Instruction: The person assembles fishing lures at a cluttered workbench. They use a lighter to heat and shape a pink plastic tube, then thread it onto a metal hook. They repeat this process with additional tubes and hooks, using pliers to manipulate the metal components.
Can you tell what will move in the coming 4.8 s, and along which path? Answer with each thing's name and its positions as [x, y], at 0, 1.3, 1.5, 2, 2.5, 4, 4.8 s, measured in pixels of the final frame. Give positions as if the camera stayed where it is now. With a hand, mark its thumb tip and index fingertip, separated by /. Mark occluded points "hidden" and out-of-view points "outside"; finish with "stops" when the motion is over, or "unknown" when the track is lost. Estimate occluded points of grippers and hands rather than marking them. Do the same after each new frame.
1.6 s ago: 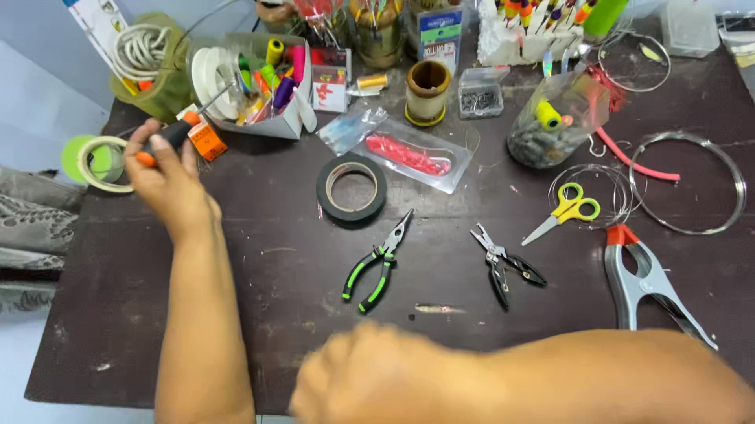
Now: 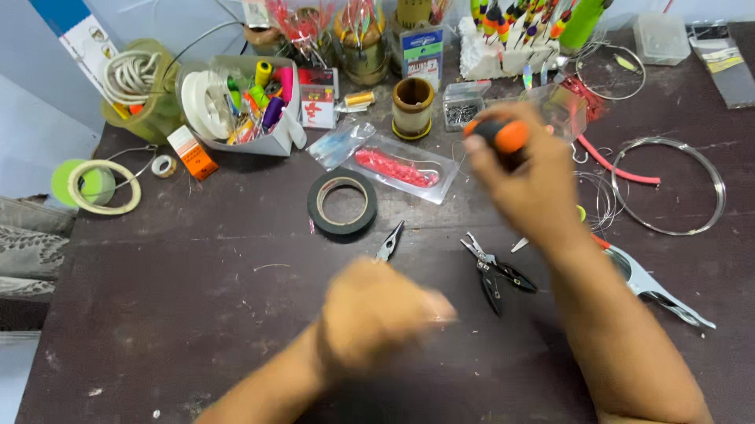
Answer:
orange and black screwdriver: [493, 132] [492, 106] [495, 105] [501, 98] [512, 92] [498, 128] [481, 141]
small metal fishing hook: hidden hidden hidden hidden hidden [389, 207] [380, 221]
left hand: [425, 320]/[412, 334] [365, 223]/[369, 224] [364, 223]/[369, 223] [363, 222]/[367, 222] [360, 221]/[364, 222] [392, 240]/[377, 209] [377, 232]/[379, 225]
right hand: [471, 146]/[474, 131] [489, 118]/[493, 92] [491, 117]/[495, 92] [496, 111]/[503, 84] [509, 104]/[519, 78] [546, 67]/[537, 108] [524, 81]/[514, 123]

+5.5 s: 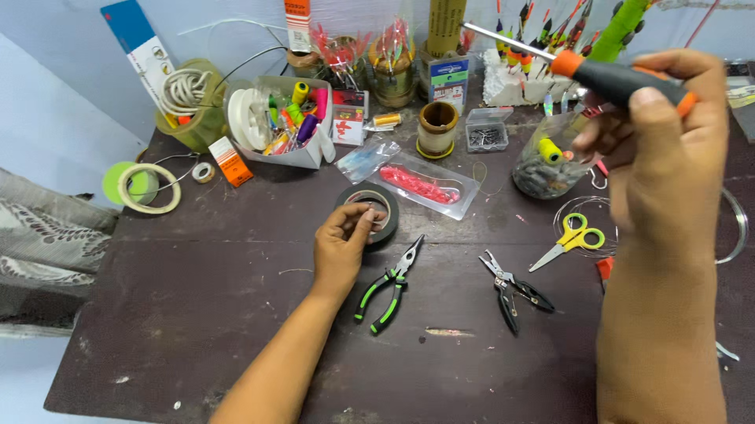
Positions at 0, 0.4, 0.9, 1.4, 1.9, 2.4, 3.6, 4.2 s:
orange and black screwdriver: [590, 73] [407, 136] [246, 120] [243, 155] [246, 161] [258, 154] stops
small metal fishing hook: [373, 216] [386, 225] hidden hidden hidden [357, 215] [425, 258] [434, 256]
left hand: [371, 214]/[373, 211] [386, 230]/[386, 227] [384, 231]/[382, 228] [382, 240]/[384, 238] [374, 240]/[375, 244] [358, 221]/[361, 217] [417, 261]/[422, 251] [404, 256]/[407, 252]
right hand: [636, 96]/[646, 72] [411, 135]/[406, 121] [238, 135]/[238, 120] [249, 174]/[241, 157] [261, 177]/[247, 148] [338, 150]/[335, 126] [435, 262]/[431, 268] [438, 263]/[432, 254]

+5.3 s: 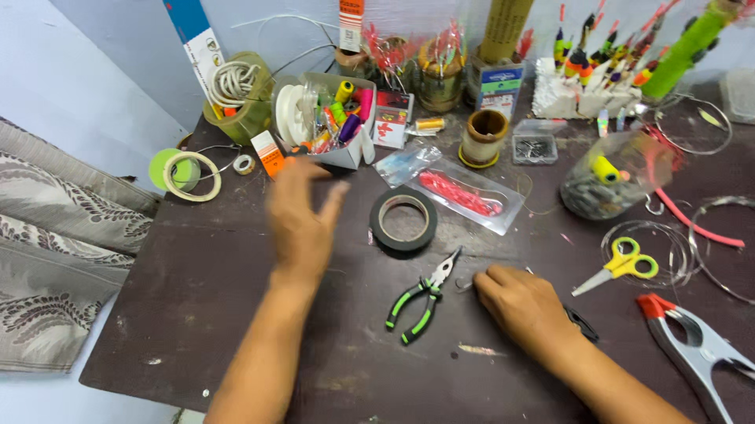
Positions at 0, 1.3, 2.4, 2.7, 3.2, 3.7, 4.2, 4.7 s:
orange and black screwdriver: hidden [282, 142] [247, 108] stops
small clear packet of pink pieces: hidden hidden [348, 123] [326, 134] [316, 152] [295, 145] stops
left hand: [348, 190]/[328, 176] [300, 171]/[288, 154] [334, 144]/[309, 117] [324, 141]/[324, 140] [314, 165]/[317, 165] [293, 150]/[294, 148] [286, 149]/[287, 149] [291, 154]/[293, 153]
right hand: [482, 287]/[493, 294] [349, 144]/[346, 142] [364, 113]/[359, 115] [334, 126]/[332, 128] [326, 146]/[329, 145] [321, 153]/[324, 145] [330, 131]/[326, 128] [338, 114]/[336, 115]

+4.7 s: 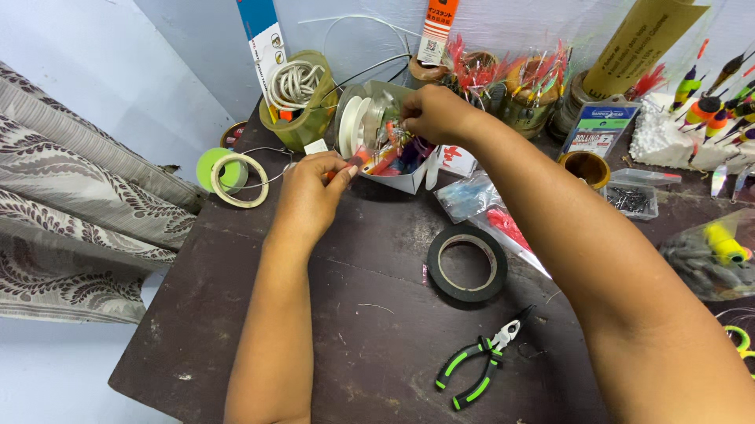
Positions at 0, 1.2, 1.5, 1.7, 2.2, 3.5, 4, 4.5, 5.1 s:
small clear packet of pink pieces: [359, 160] [361, 163] [361, 162] [363, 163] [382, 152] [578, 375] [581, 380] [584, 366] [583, 370]
left hand: [354, 171]/[356, 170] [355, 172]/[354, 171] [353, 173]/[353, 173] [357, 173]/[358, 173] [377, 166]/[379, 163] [571, 380]/[571, 371] [577, 387]/[573, 393] [571, 370]/[569, 365] [577, 379]/[578, 376]
right hand: [406, 124]/[402, 124] [388, 144]/[388, 144] [390, 147]/[389, 145] [393, 154]/[382, 135] [422, 129]/[419, 113] [584, 382]/[580, 376] [587, 377]/[583, 380] [596, 365]/[591, 371] [616, 371]/[583, 353]

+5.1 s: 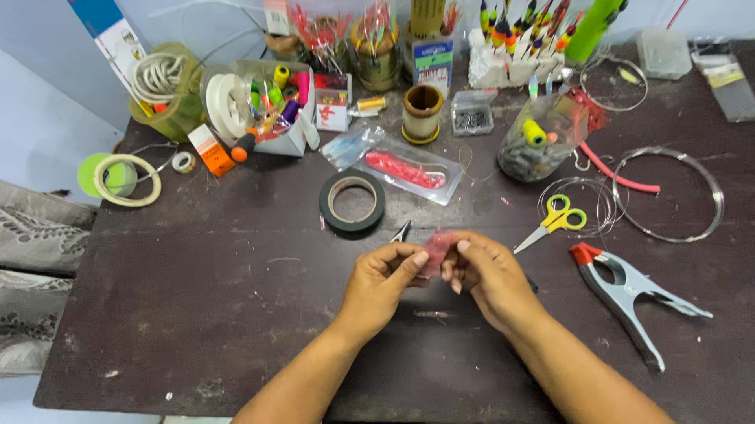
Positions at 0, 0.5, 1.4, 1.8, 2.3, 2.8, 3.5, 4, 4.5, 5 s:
small metal fishing hook: [413, 260] [413, 260] [447, 246] [434, 235] [431, 236] hidden hidden hidden hidden hidden
small clear packet of pink pieces: [435, 252] [392, 223] [408, 268] [387, 247] [416, 215] [409, 235] [415, 238] [411, 237] stops
left hand: [426, 256]/[430, 256] [386, 230]/[386, 224] [397, 269]/[397, 270] [377, 250]/[379, 252] [407, 219]/[413, 223] [407, 233]/[415, 246] [394, 225]/[417, 227] [411, 233]/[411, 227] [408, 230]/[398, 226] [413, 233]/[407, 228]
right hand: [460, 246]/[438, 242] [492, 228]/[481, 218] [458, 257]/[461, 256] [447, 243]/[450, 244] [434, 246]/[437, 238] [431, 232]/[409, 213] [421, 236]/[420, 237] [418, 230]/[416, 237] [420, 230]/[412, 226] [419, 229]/[415, 226]

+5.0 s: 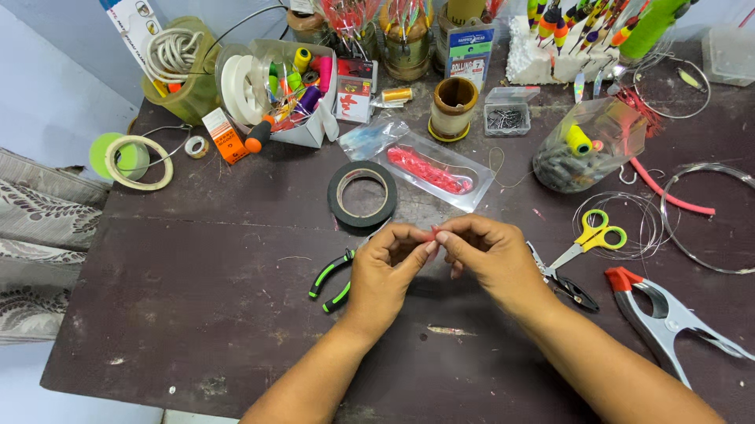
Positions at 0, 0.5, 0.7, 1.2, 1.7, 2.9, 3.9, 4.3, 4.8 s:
small clear packet of pink pieces: [433, 241] [431, 237] [430, 242] [431, 241] [433, 243] [418, 231] [418, 239] [417, 239] [425, 238]
left hand: [435, 243]/[430, 236] [428, 237]/[423, 229] [426, 236]/[422, 228] [431, 241]/[422, 227] [433, 239]/[442, 235] [418, 230]/[410, 215] [414, 224]/[418, 221] [420, 227]/[421, 224] [425, 231]/[435, 230]
right hand: [442, 238]/[437, 233] [444, 234]/[439, 236] [442, 235]/[437, 232] [439, 240]/[434, 236] [435, 247]/[438, 245] [434, 243]/[429, 238] [427, 249]/[423, 254] [424, 256]/[418, 258] [429, 252]/[428, 249]

